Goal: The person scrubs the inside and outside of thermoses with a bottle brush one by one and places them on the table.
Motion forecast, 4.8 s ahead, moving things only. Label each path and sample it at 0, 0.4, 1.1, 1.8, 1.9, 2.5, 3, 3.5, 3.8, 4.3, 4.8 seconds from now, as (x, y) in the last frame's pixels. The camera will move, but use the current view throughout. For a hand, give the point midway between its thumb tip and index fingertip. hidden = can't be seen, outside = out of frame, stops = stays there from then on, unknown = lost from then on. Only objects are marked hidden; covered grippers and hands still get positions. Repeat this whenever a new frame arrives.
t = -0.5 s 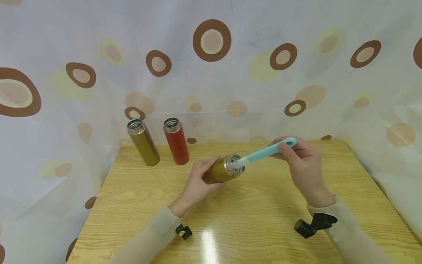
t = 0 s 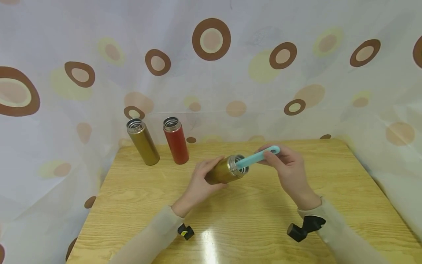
yellow sponge bottle brush with blue handle: (241, 164) (252, 157) (240, 166) (251, 158) (250, 158) (240, 165) (251, 158) (239, 165) (237, 166) (250, 157) (238, 166)
right hand: (265, 151) (282, 141) (263, 153) (282, 143) (281, 143) (264, 152) (282, 143) (263, 154) (258, 156) (278, 143) (256, 157)

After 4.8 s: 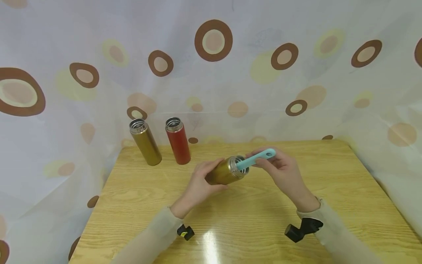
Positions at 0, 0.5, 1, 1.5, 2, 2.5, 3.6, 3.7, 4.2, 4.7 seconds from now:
gold thermos: (226, 171) (222, 171) (220, 170) (217, 172) (214, 171) (212, 171) (210, 168) stops
yellow sponge bottle brush with blue handle: (240, 166) (249, 160) (259, 158) (265, 155) (269, 154) (273, 152) (288, 146) (296, 142) (282, 145) (285, 149)
left hand: (230, 171) (227, 170) (225, 170) (223, 171) (220, 170) (218, 170) (217, 168) stops
right hand: (258, 157) (275, 147) (288, 145) (297, 142) (303, 140) (306, 138) (330, 132) (337, 130) (319, 135) (320, 137)

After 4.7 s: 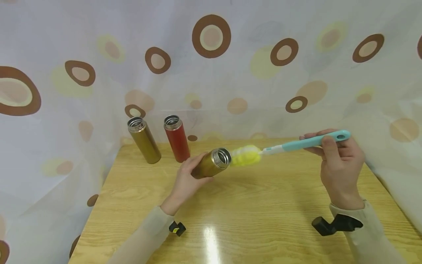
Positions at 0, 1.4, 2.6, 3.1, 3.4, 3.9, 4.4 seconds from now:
gold thermos: (210, 164) (217, 173) (208, 162) (207, 162) (205, 172) (209, 175) (209, 173)
yellow sponge bottle brush with blue handle: (284, 147) (281, 144) (286, 145) (282, 150) (283, 148) (274, 144) (267, 146)
left hand: (216, 164) (221, 172) (215, 162) (213, 161) (213, 161) (212, 160) (211, 159)
right hand: (320, 135) (324, 130) (323, 133) (322, 134) (327, 132) (316, 138) (305, 148)

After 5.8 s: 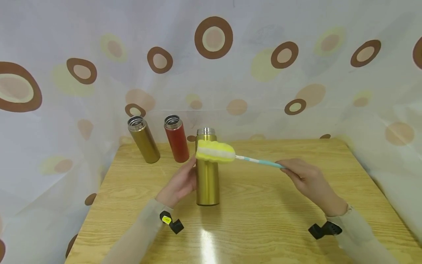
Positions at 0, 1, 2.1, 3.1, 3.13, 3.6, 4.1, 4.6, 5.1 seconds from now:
gold thermos: (207, 168) (205, 164) (204, 164) (209, 170) (209, 169) (205, 163) (203, 159) (209, 166) (211, 166)
yellow sponge bottle brush with blue handle: (253, 161) (253, 162) (249, 166) (253, 149) (254, 149) (250, 165) (250, 181) (257, 148) (255, 152)
right hand: (281, 167) (284, 169) (280, 172) (284, 159) (284, 159) (281, 170) (282, 178) (285, 159) (284, 161)

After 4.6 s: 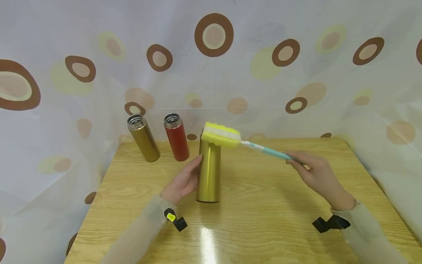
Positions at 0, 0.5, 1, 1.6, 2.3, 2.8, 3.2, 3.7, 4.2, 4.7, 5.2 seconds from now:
gold thermos: (210, 165) (211, 165) (204, 158) (205, 163) (207, 164) (204, 159) (203, 161) (210, 166) (209, 160) (206, 158) (210, 164)
yellow sponge bottle brush with blue handle: (258, 147) (255, 151) (250, 175) (253, 165) (251, 158) (251, 178) (253, 177) (255, 143) (251, 162) (252, 183) (257, 153)
left hand: (212, 154) (210, 153) (204, 148) (206, 152) (207, 152) (204, 149) (204, 149) (212, 153) (207, 150) (205, 147) (211, 151)
right hand: (286, 158) (284, 160) (282, 176) (285, 170) (283, 166) (281, 178) (285, 176) (286, 155) (283, 167) (284, 181) (289, 163)

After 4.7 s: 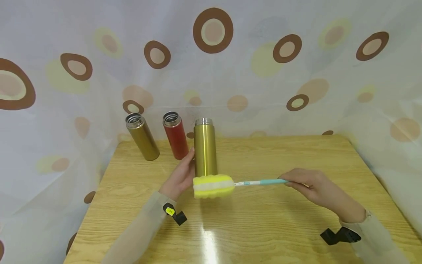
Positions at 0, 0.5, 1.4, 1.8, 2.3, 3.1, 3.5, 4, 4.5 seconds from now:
gold thermos: (206, 157) (210, 163) (206, 160) (207, 160) (211, 166) (211, 166) (208, 164) (206, 161) (204, 160)
yellow sponge bottle brush with blue handle: (253, 183) (257, 152) (251, 171) (254, 185) (259, 153) (254, 158) (255, 176) (260, 189) (272, 182)
right hand: (285, 181) (290, 162) (282, 174) (287, 184) (290, 162) (284, 166) (287, 178) (291, 183) (306, 180)

